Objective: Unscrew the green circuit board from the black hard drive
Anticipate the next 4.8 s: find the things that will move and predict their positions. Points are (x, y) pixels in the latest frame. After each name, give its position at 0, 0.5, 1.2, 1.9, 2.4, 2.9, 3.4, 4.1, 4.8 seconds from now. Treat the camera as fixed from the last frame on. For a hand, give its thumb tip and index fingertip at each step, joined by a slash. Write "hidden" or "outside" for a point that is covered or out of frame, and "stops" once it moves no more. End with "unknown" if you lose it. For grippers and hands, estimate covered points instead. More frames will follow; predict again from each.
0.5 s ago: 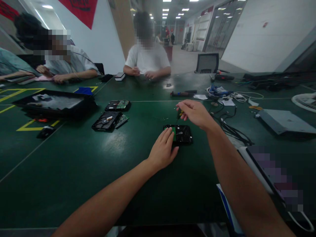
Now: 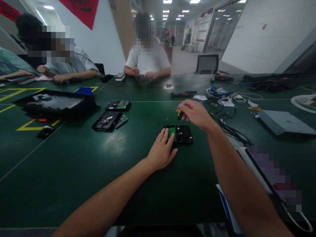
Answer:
left hand: (177, 149)/(175, 134) (176, 150)/(175, 134) (176, 148)/(175, 134) (163, 128)/(161, 134) stops

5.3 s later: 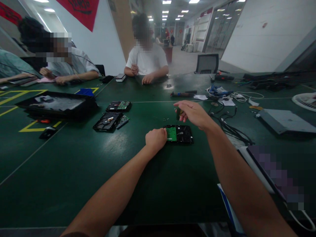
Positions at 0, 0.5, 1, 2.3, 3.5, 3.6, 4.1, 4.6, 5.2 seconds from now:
left hand: (166, 128)/(163, 136) (167, 129)/(163, 131) (177, 143)/(177, 133) (171, 143)/(178, 135) stops

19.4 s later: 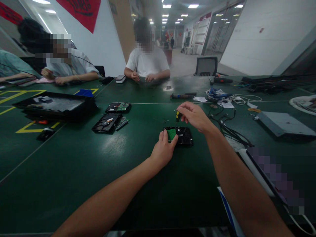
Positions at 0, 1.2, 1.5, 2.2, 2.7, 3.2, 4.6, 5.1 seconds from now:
right hand: (178, 108)/(178, 111) (179, 107)/(178, 110) (179, 106)/(176, 108) (179, 106)/(175, 110) (179, 105)/(178, 109) (179, 106)/(179, 109) (183, 103)/(178, 110) (185, 101)/(178, 110)

